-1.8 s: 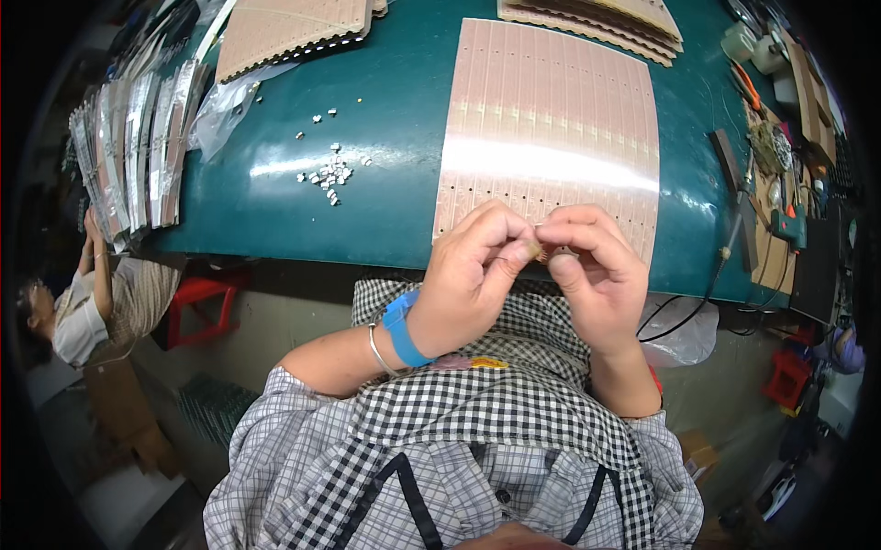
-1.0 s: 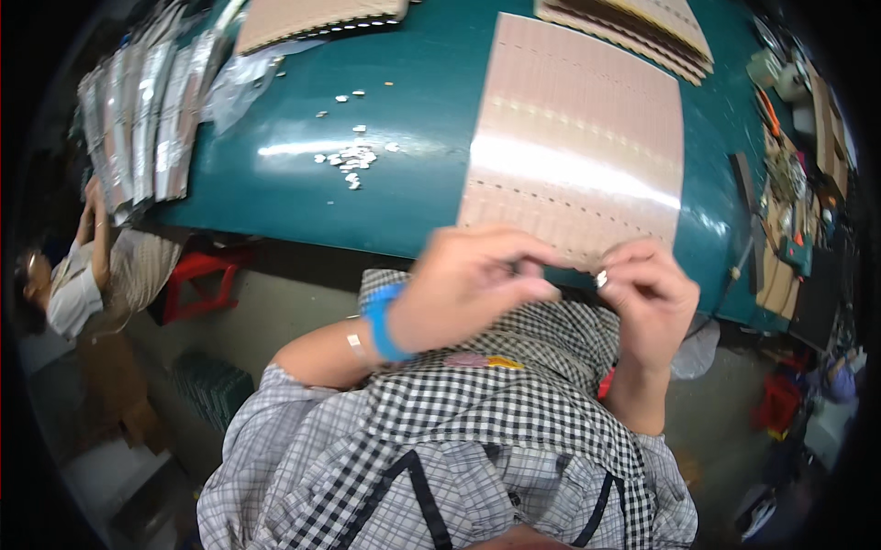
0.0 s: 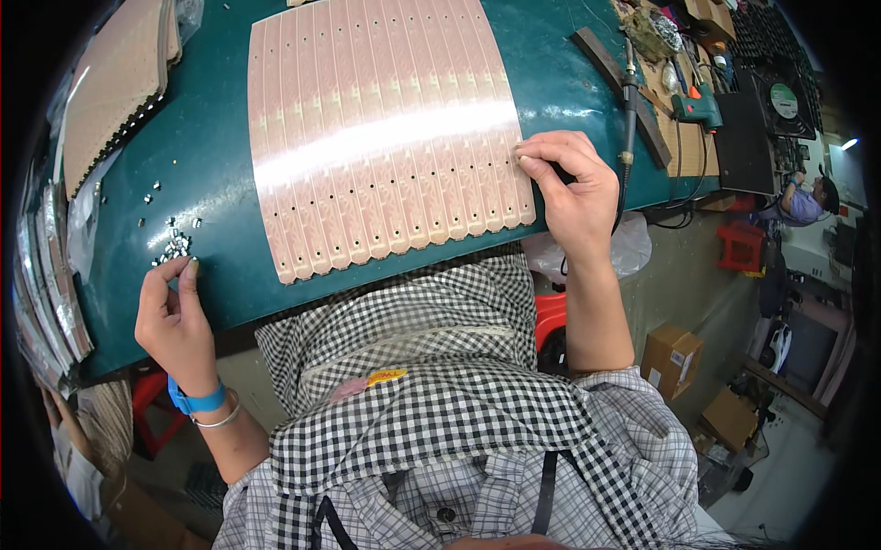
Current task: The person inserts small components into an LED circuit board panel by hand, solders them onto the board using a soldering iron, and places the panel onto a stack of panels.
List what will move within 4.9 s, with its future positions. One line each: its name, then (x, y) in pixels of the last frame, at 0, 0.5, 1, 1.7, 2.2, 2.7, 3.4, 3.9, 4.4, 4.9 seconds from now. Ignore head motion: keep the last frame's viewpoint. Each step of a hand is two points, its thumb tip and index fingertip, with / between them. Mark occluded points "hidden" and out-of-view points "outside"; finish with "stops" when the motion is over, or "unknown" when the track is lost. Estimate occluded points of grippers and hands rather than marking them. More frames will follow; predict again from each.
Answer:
small metal connector: (191, 260) (322, 271) (396, 270) (499, 152) (503, 157) (493, 159) (491, 156) hidden hidden hidden
small metal connector: hidden hidden hidden hidden (198, 212) (278, 259) (319, 254) (313, 254) hidden hidden
left hand: (189, 267)/(183, 264) (305, 272)/(305, 262) (400, 255)/(403, 245) (194, 230)/(182, 215) (187, 218)/(184, 215) (265, 253)/(270, 253) (309, 254)/(314, 251) (301, 248)/(301, 252) (329, 241)/(332, 245) (283, 241)/(294, 225)
right hand: (527, 160)/(525, 151) (524, 165)/(523, 157) (418, 252)/(406, 228) (521, 155)/(521, 148) (518, 160)/(521, 154) (515, 160)/(515, 155) (513, 159)/(514, 154) (504, 164)/(508, 144) (372, 283)/(383, 276) (352, 244)/(361, 237)

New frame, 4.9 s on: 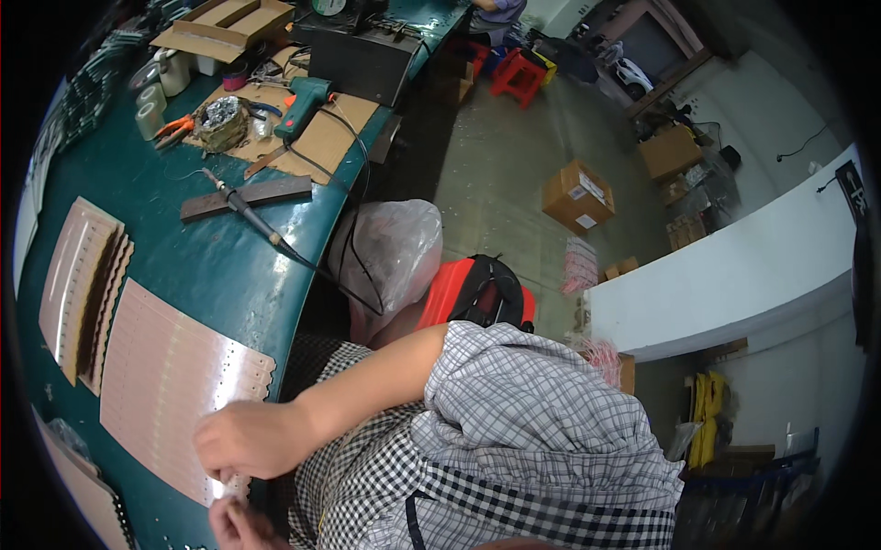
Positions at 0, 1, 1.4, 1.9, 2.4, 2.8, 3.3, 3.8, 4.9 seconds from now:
small metal connector: hidden (222, 362) (227, 371) (227, 370) (227, 375) (220, 388) (211, 408) stops
small metal connector: hidden hidden hidden hidden (200, 532) (209, 516) (227, 494) (234, 480) (219, 387)
left hand: (230, 504)/(227, 491) (211, 536)/(201, 534) (209, 528)/(202, 530) (208, 529)/(200, 529) (204, 534)/(201, 537) (210, 510)/(212, 502) (232, 479)/(237, 463) (246, 473)/(241, 457) (206, 533)/(200, 531)
right hand: (234, 480)/(233, 473) (230, 352)/(225, 348) (236, 359)/(229, 356) (236, 357)/(230, 355) (234, 359)/(228, 359) (229, 473)/(214, 471) (244, 474)/(225, 474) (248, 454)/(239, 454) (234, 367)/(229, 366)

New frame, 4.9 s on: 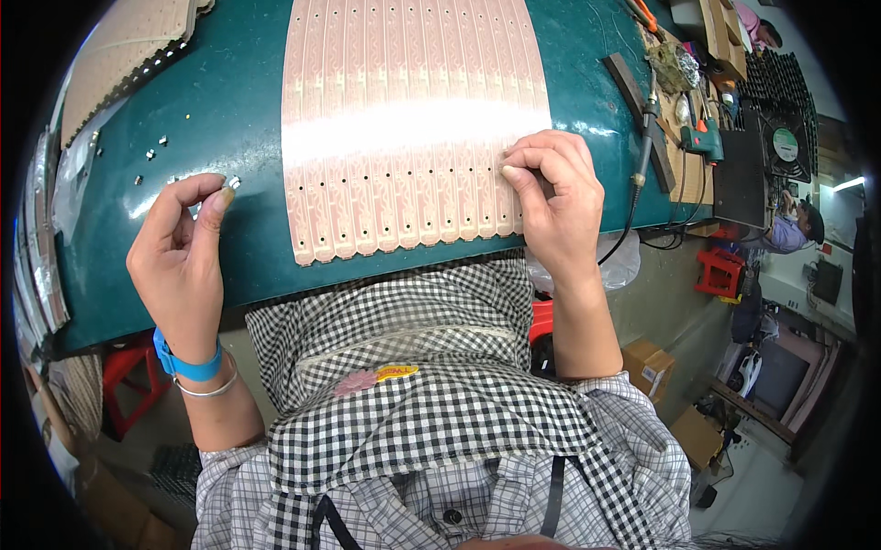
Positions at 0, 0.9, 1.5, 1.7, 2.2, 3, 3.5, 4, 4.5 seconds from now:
small metal connector: (227, 184) (392, 241) (441, 201) (468, 162) (467, 165) stops
small metal connector: hidden hidden hidden hidden (244, 175) (296, 216) (456, 261) (489, 167) (488, 165)
left hand: (216, 196)/(213, 185) (381, 238)/(390, 214) (375, 254)/(380, 234) (243, 191)/(234, 166) (233, 180)/(226, 172) (281, 219)/(287, 209) (435, 266)/(452, 266) (175, 204)/(165, 182) (196, 199)/(187, 183)
right hand: (512, 168)/(517, 164) (402, 266)/(403, 244) (453, 200)/(461, 193) (486, 162)/(488, 155) (486, 166)/(487, 162) (481, 166)/(480, 163) (457, 284)/(465, 268) (502, 164)/(505, 158) (498, 167)/(505, 158)

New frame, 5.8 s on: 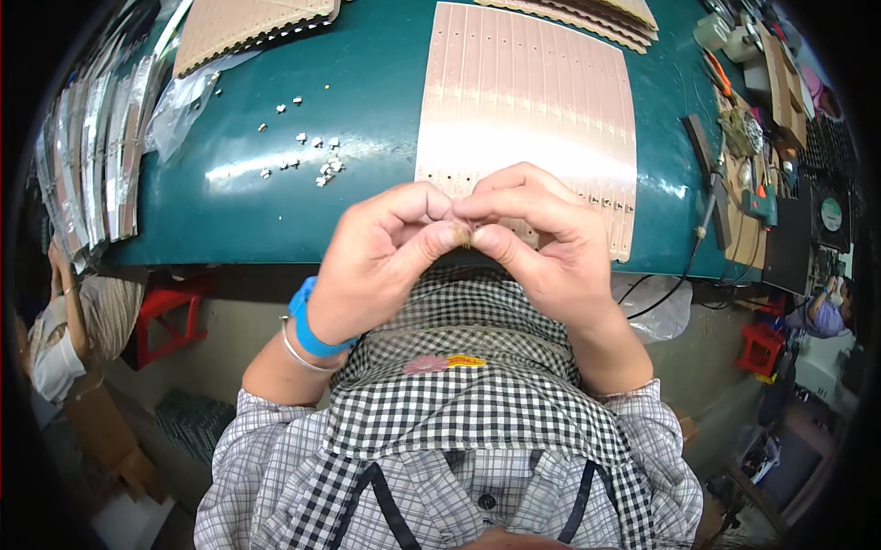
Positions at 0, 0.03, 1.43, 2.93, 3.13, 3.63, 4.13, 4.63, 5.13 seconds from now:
small metal connector: (469, 235) (474, 233) (560, 192) hidden hidden hidden hidden hidden hidden
small metal connector: hidden hidden (332, 176) (547, 185) (542, 186) (537, 186) (540, 188) (532, 187) hidden
small metal connector: hidden hidden hidden (365, 170) (366, 170) (369, 162) (364, 168) (425, 194) (485, 221)
left hand: (445, 218)/(453, 222) (455, 221)/(466, 225) (322, 184)/(314, 167) (357, 175)/(353, 154) (360, 176)/(351, 164) (359, 164)/(356, 159) (357, 164)/(354, 164) (411, 186)/(415, 193) (472, 206)/(480, 216)
right hand: (489, 223)/(485, 211) (485, 226)/(481, 215) (567, 196)/(574, 190) (556, 192)/(561, 183) (555, 190)/(558, 182) (550, 187)/(554, 180) (553, 188)/(555, 181) (550, 190)/(554, 185) (483, 234)/(498, 220)

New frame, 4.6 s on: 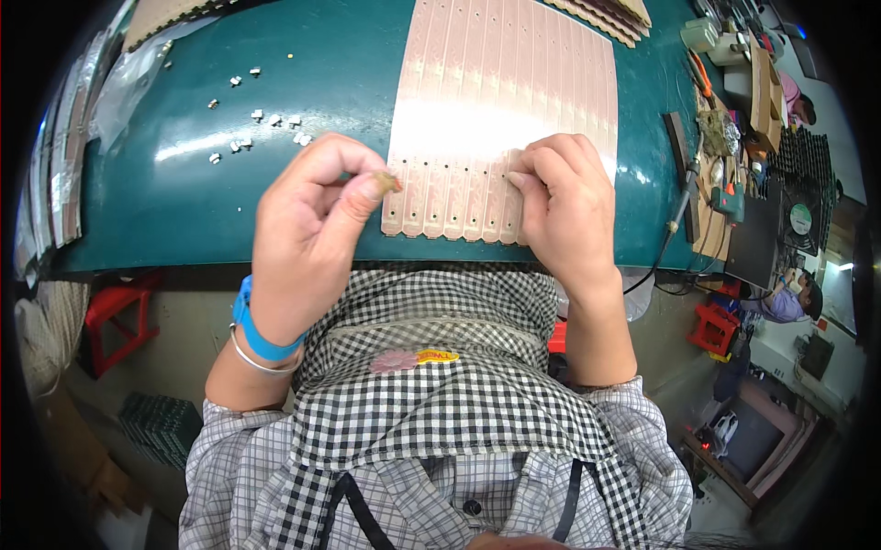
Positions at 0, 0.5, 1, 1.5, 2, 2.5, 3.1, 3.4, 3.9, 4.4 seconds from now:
small metal connector: (395, 183) (463, 214) (464, 215) (510, 175) (504, 170) (493, 170) hidden hidden hidden hidden
small metal connector: (301, 139) (301, 139) (301, 139) (301, 139) (319, 159) (330, 150) (429, 203) (494, 162) (486, 166) (477, 167)
small metal connector: hidden hidden hidden hidden hidden hidden (299, 140) (302, 141) (306, 143) (318, 137)
left hand: (380, 174)/(384, 182) (450, 198)/(457, 209) (452, 212)/(461, 219) (418, 205)/(421, 207) (310, 164)/(307, 149) (318, 152)/(316, 146) (422, 197)/(434, 197) (318, 137)/(319, 122) (303, 147)/(297, 132) (310, 147)/(307, 130)
right hand: (526, 176)/(532, 172) (461, 228)/(482, 216) (465, 221)/(480, 210) (517, 183)/(527, 178) (516, 173)/(521, 169) (511, 177)/(510, 172) (439, 208)/(446, 198) (502, 164)/(505, 157) (498, 169)/(501, 162) (493, 168)/(494, 159)

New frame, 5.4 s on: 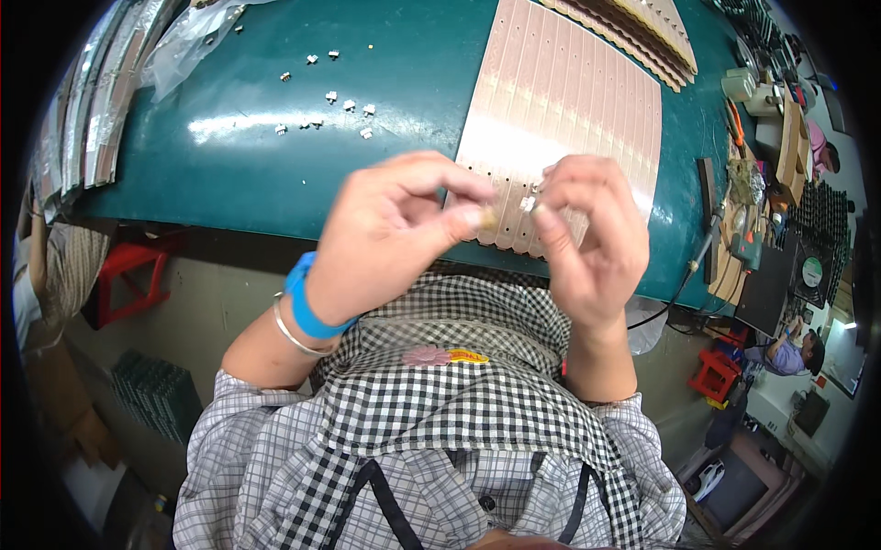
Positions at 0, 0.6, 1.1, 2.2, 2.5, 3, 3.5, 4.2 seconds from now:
small metal connector: (527, 203) (523, 180) (525, 178) (514, 180) hidden hidden hidden hidden
small metal connector: (366, 132) (378, 129) (376, 122) (386, 127) (414, 150) (484, 182) (503, 168) (505, 172)
small metal connector: (369, 109) (369, 109) (369, 109) (369, 109) (369, 109) (369, 109) (380, 120) (385, 122)
left hand: (471, 207)/(479, 190) (365, 130)/(366, 123) (361, 127)/(363, 123) (370, 132)/(373, 126) (399, 139)/(409, 142) (474, 180)/(485, 191) (368, 122)/(365, 105) (376, 128)/(380, 103)
right hand: (537, 206)/(550, 200) (538, 184)/(541, 177) (537, 184)/(541, 179) (532, 177)/(532, 172) (541, 183)/(541, 170) (500, 183)/(513, 172) (517, 172)/(523, 168) (521, 176)/(523, 170)

